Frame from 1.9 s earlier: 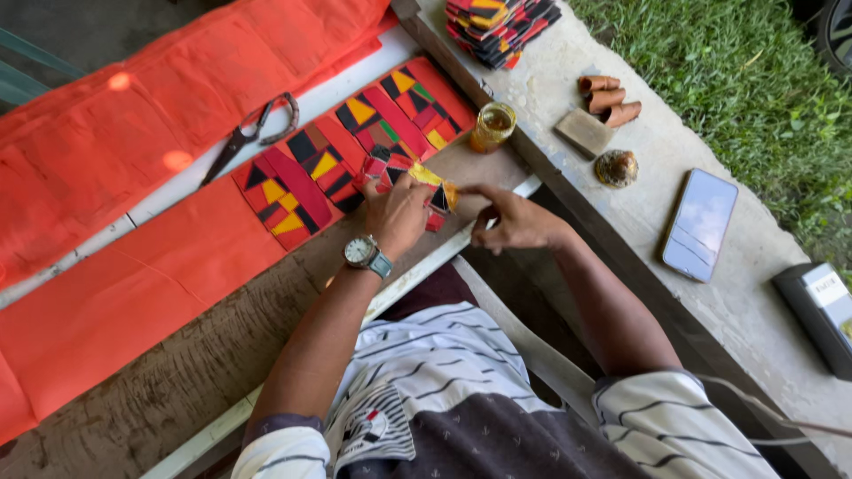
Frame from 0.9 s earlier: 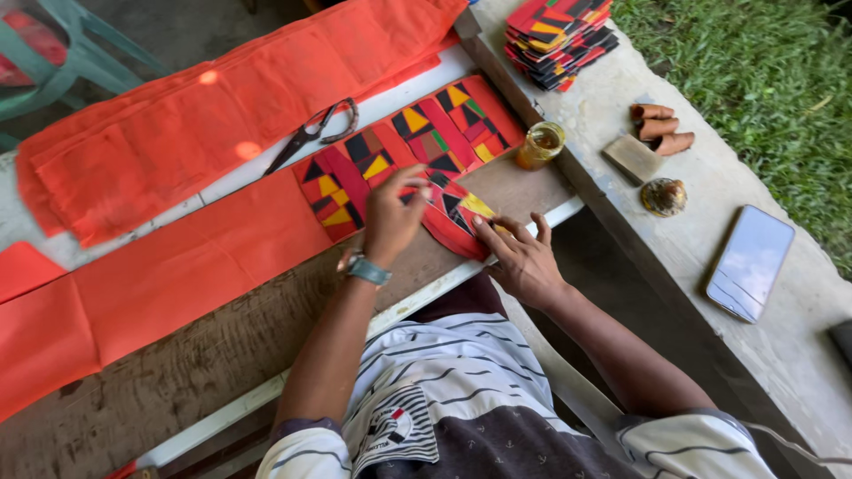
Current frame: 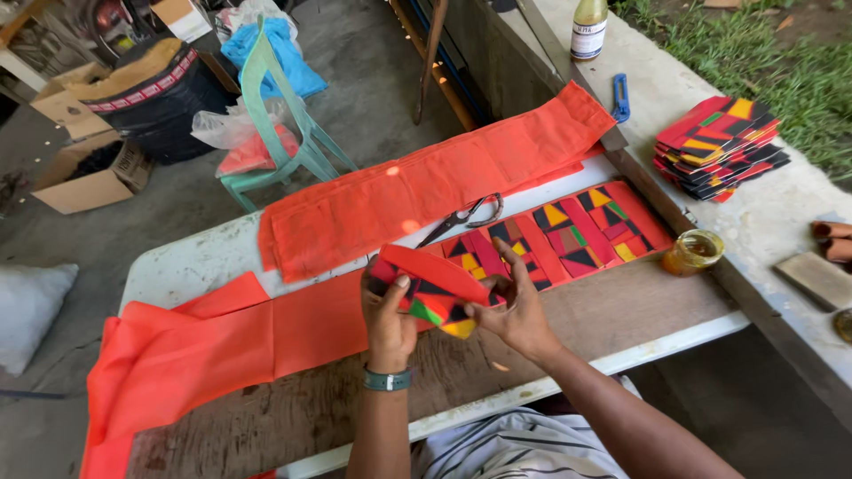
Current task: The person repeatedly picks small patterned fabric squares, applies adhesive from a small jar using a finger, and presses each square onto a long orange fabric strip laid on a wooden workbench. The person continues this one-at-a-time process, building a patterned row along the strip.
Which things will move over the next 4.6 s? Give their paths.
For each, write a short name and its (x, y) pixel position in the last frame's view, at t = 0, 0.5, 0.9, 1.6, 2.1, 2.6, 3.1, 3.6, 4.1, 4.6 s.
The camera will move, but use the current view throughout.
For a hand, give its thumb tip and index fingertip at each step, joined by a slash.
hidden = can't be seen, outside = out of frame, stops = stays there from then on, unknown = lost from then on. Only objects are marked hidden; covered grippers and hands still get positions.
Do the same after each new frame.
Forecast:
left hand: (404, 279)/(383, 255) (417, 261)/(392, 239) (428, 257)/(403, 235) (434, 265)/(408, 243) (439, 281)/(405, 246) (439, 280)/(413, 245) (483, 263)/(500, 280) (409, 271)/(434, 284) (393, 208)/(416, 224) (439, 207)/(453, 225)
right hand: (474, 304)/(502, 239) (503, 313)/(536, 246) (500, 314)/(535, 246) (459, 314)/(492, 244) (460, 315)/(495, 247) (461, 318)/(488, 249) (520, 266)/(543, 233) (536, 270)/(552, 236) (540, 278)/(556, 246) (541, 283)/(556, 252)

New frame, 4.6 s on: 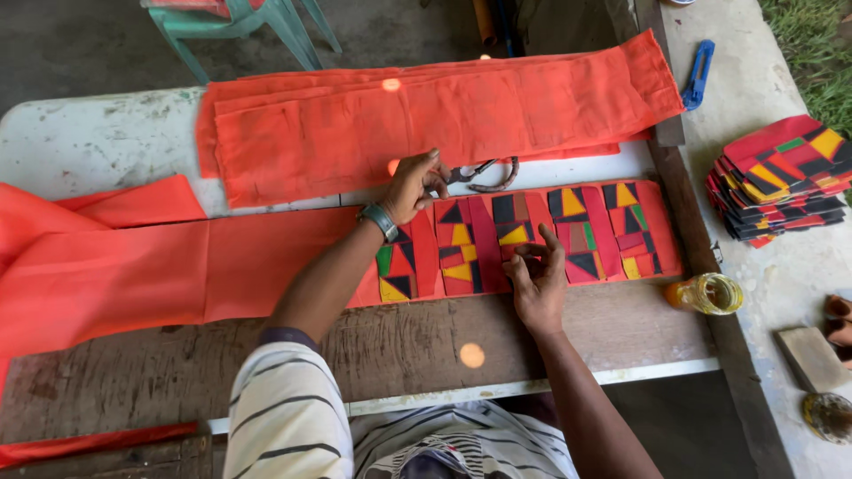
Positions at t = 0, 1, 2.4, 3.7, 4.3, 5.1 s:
patterned fabric square with crimson band and yellow patches: (787, 156) (787, 156) (787, 156) (773, 147) (630, 221) (565, 336)
left hand: (434, 144)/(444, 167) (444, 218)/(457, 231) (413, 120)/(434, 143) (179, 259)/(114, 248) (511, 317)/(519, 273) (542, 318)/(559, 286)
right hand: (517, 257)/(542, 228) (507, 241)/(533, 210) (515, 250)/(540, 221) (746, 184)/(806, 126) (678, 269)/(763, 233) (645, 303)/(664, 270)

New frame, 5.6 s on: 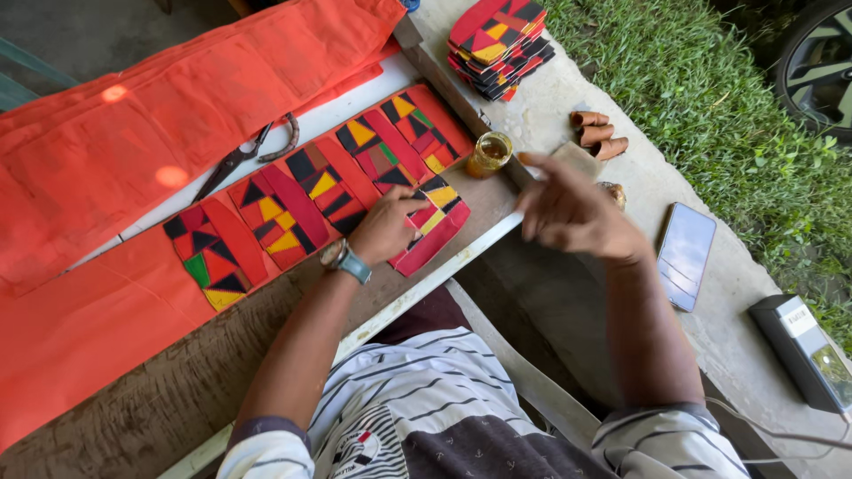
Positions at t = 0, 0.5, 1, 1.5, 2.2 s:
left hand: (419, 235)/(428, 204) (415, 241)/(425, 206) (420, 236)/(428, 203) (422, 232)/(431, 201) (379, 245)/(397, 229)
right hand: (532, 238)/(513, 170) (482, 275)/(468, 212) (472, 297)/(451, 233) (455, 311)/(433, 257) (495, 190)/(491, 153)

